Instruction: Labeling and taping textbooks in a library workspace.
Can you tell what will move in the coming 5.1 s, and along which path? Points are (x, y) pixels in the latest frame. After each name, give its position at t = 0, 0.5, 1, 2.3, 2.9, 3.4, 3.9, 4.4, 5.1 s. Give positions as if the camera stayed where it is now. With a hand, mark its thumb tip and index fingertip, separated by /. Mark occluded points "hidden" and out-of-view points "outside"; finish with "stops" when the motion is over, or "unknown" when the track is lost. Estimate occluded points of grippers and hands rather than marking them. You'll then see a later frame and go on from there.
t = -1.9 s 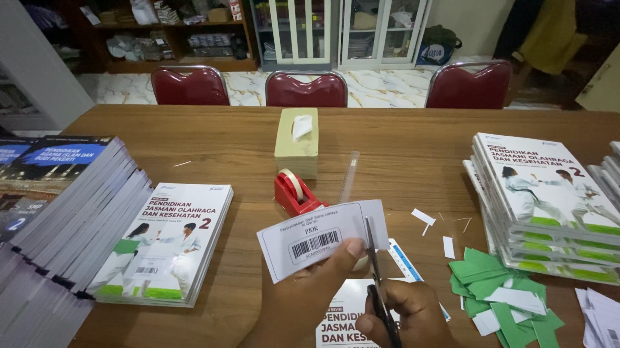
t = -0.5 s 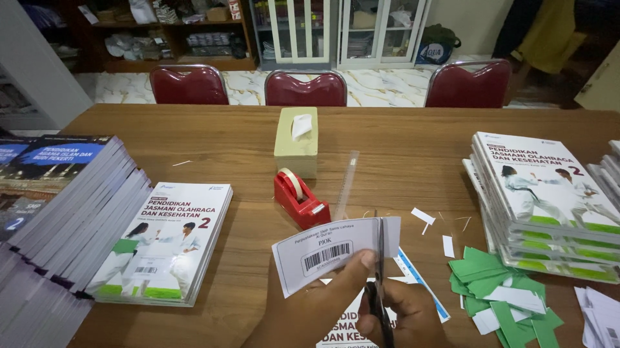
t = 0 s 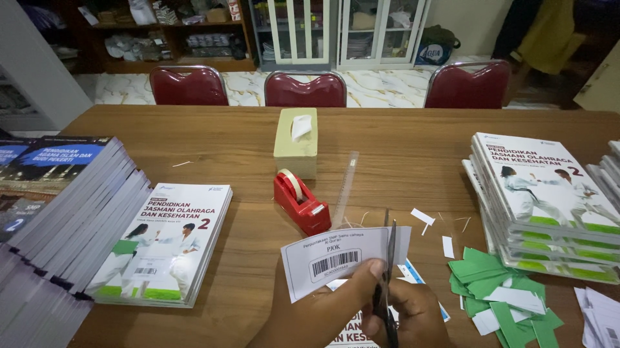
white barcode label: (337, 260) (336, 259) (340, 267) (324, 248) (329, 232) (330, 229) (329, 217) stops
black-handled scissors: (386, 280) (385, 280) (390, 281) (383, 285) (373, 289) stops
left hand: (372, 274)/(370, 266) (370, 274)/(370, 265) (375, 272)/(369, 245) (359, 267)/(355, 251) (355, 253)/(351, 245) (358, 257)/(353, 247) (348, 250)/(353, 246) stops
right hand: (363, 321)/(372, 319) (360, 321)/(370, 316) (364, 324)/(369, 312) (366, 329)/(374, 325) (359, 333)/(367, 328) (357, 332)/(368, 329) (361, 333)/(365, 332) (357, 330)/(366, 330) (354, 326)/(364, 329)

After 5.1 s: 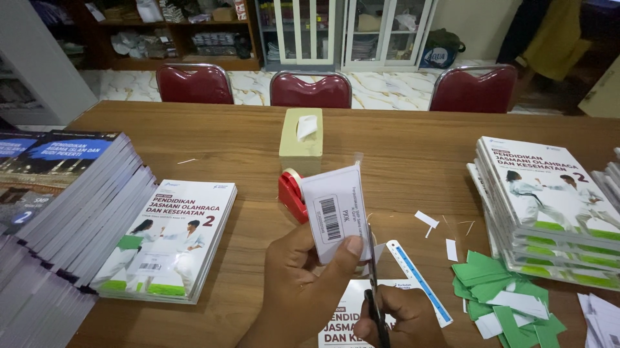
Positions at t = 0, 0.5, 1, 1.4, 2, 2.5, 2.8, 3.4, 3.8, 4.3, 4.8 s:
white barcode label: (335, 216) (334, 223) (356, 235) (356, 234) (350, 232) (382, 248) (371, 255) (345, 252) (357, 266) (362, 269) (365, 271)
black-handled scissors: (374, 290) (371, 290) (382, 287) (382, 288) (386, 276) (444, 242) (431, 253) (384, 276) (386, 276) stops
left hand: (353, 249)/(357, 243) (353, 245)/(355, 240) (369, 257)/(369, 252) (367, 259)/(369, 252) (363, 250)/(360, 237) (385, 252)/(385, 258) (382, 244)/(383, 244) (356, 240)/(358, 238) (369, 253)/(369, 252) (373, 256)/(375, 254) (378, 260)/(377, 256)
right hand: (356, 324)/(366, 328) (356, 329)/(363, 326) (362, 328)/(371, 327) (360, 324)/(371, 326) (370, 305)/(376, 308) (397, 270)/(404, 260) (385, 279)/(393, 272) (370, 307)/(365, 288) (373, 311)/(363, 291) (374, 310)/(365, 293) (378, 314)/(365, 288)

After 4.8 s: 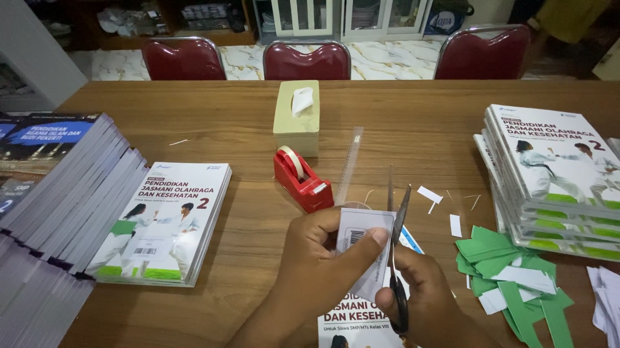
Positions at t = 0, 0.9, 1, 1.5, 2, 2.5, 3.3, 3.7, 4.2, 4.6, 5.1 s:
white barcode label: (364, 251) (366, 254) (366, 254) (349, 250) (344, 244) (329, 207) (335, 211) (323, 216) (323, 216) (320, 217) (320, 220)
black-handled scissors: (392, 253) (395, 254) (395, 254) (391, 252) (393, 249) (390, 246) (390, 249) (378, 257) stops
left hand: (378, 239)/(378, 235) (380, 243)/(379, 250) (380, 242)/(379, 247) (363, 242)/(364, 240) (358, 238)/(358, 225) (326, 209)/(298, 160) (384, 241)/(338, 161) (363, 226)/(346, 182) (361, 230)/(351, 190) (354, 225)/(352, 212) (354, 220)/(348, 217)
right hand: (379, 295)/(366, 268) (383, 297)/(360, 274) (382, 295)/(362, 274) (374, 299)/(388, 290) (388, 301)/(406, 296) (379, 291)/(391, 290) (376, 277)/(378, 290) (365, 300)/(371, 296) (363, 301)/(371, 296) stops

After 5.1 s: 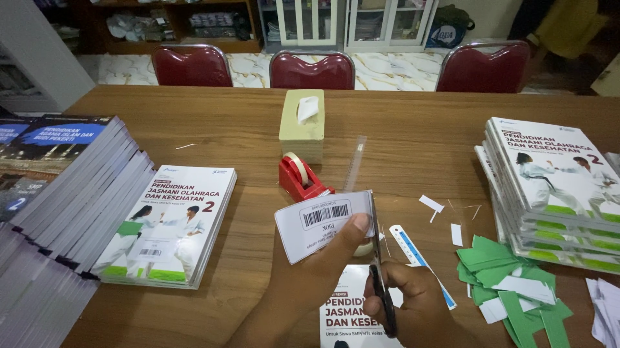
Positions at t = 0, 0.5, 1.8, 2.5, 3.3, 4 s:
white barcode label: (325, 223) (342, 234) (335, 237) (333, 236) (315, 212) (319, 211)
black-handled scissors: (378, 263) (389, 262) (384, 259) (383, 259) (377, 264) (391, 250)
left hand: (359, 223)/(352, 221) (374, 240)/(372, 252) (367, 234)/(369, 237) (365, 232)/(364, 236) (349, 224)/(339, 203) (350, 226)/(342, 210)
right hand: (361, 306)/(374, 304) (366, 302)/(375, 295) (365, 302)/(376, 299) (365, 302)/(378, 299) (361, 311)/(381, 305) (372, 287)/(377, 281)

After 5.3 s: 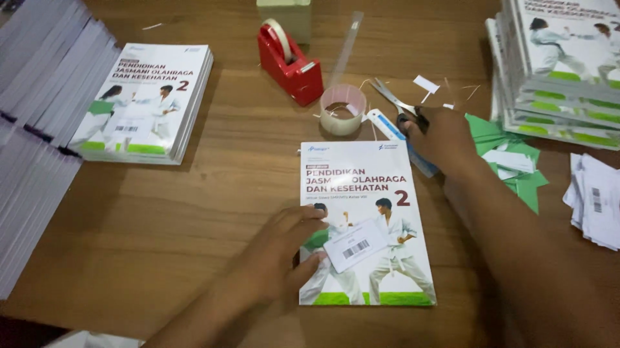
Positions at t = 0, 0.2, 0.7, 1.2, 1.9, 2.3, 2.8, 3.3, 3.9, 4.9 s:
wide clear tape roll: (343, 109) (343, 109) (343, 109) (343, 109) (343, 109) (343, 109) (343, 109) (343, 109) (381, 74) (427, 198)
left hand: (321, 259)/(326, 227) (324, 304)/(324, 225) (330, 285)/(325, 199) (341, 270)/(339, 222) (337, 257)/(339, 224) (338, 253)/(340, 225) (339, 254)/(340, 230) (332, 277)/(342, 209) (316, 263)/(333, 200) (414, 215)/(420, 204)
right hand: (411, 124)/(419, 116) (387, 186)/(384, 165) (378, 260)/(376, 223) (378, 270)/(373, 219) (375, 271)/(375, 235) (374, 272)/(374, 236) (374, 271)/(373, 229) (388, 228)/(383, 187) (397, 104)/(390, 90) (415, 236)/(404, 220)

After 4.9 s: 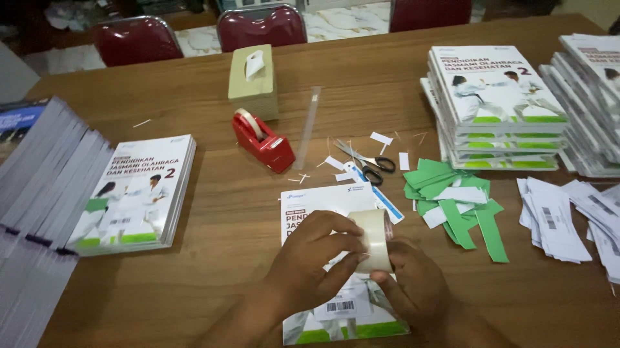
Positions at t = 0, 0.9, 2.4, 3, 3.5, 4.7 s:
wide clear tape roll: (371, 241) (381, 264) (375, 264) (396, 287) (403, 299) (416, 301)
left hand: (359, 258)/(360, 248) (368, 256)/(361, 259) (368, 290)/(354, 288) (306, 261)/(296, 236) (311, 282)/(308, 287) (316, 302)/(310, 306)
right hand: (373, 275)/(366, 261) (383, 294)/(375, 278) (379, 289)/(371, 284) (410, 326)/(400, 279) (398, 334)/(393, 295) (375, 293)/(370, 275)

